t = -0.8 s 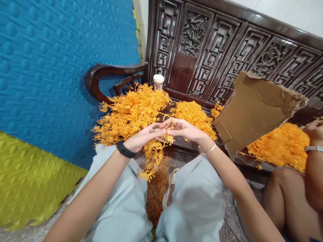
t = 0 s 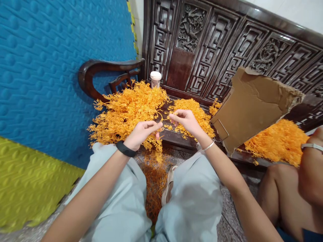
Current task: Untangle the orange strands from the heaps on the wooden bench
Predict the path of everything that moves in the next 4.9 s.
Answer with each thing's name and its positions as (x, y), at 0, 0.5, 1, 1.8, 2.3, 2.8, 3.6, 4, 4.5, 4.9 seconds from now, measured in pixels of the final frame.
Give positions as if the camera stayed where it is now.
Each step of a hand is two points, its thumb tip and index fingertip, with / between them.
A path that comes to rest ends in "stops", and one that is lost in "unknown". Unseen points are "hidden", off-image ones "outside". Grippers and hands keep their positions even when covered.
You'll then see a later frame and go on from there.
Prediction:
orange branching plastic strand: (155, 140) (158, 153) (160, 156) (161, 148) (163, 150) (159, 157) (172, 141) (170, 138) (166, 138) (174, 153)
left hand: (165, 125)/(160, 134) (167, 116)/(164, 123) (169, 125)/(166, 132) (169, 129)/(169, 128) (170, 127)/(171, 130) (172, 123)/(172, 125) (168, 125)/(173, 125) (169, 121)/(169, 120) (165, 116)/(166, 120) (183, 135)/(182, 136)
right hand: (168, 116)/(171, 120) (168, 103)/(169, 111) (193, 103)/(195, 101) (165, 128)/(165, 130) (174, 123)/(175, 124) (177, 112)/(178, 115) (198, 107)/(197, 109) (183, 108)/(184, 117) (167, 131)/(173, 131) (175, 125)/(179, 126)

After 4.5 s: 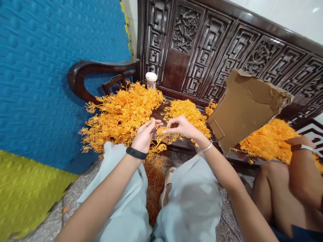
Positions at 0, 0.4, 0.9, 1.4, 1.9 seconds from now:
orange branching plastic strand: (161, 141) (169, 155) (164, 153) (166, 137) (172, 152)
left hand: (159, 118)/(161, 122) (178, 137)/(177, 138) (172, 133)/(168, 141) (165, 119)/(163, 122) (176, 130)/(173, 137)
right hand: (162, 133)/(168, 133) (170, 127)/(174, 128) (171, 128)/(172, 128) (164, 113)/(166, 118) (193, 109)/(195, 107)

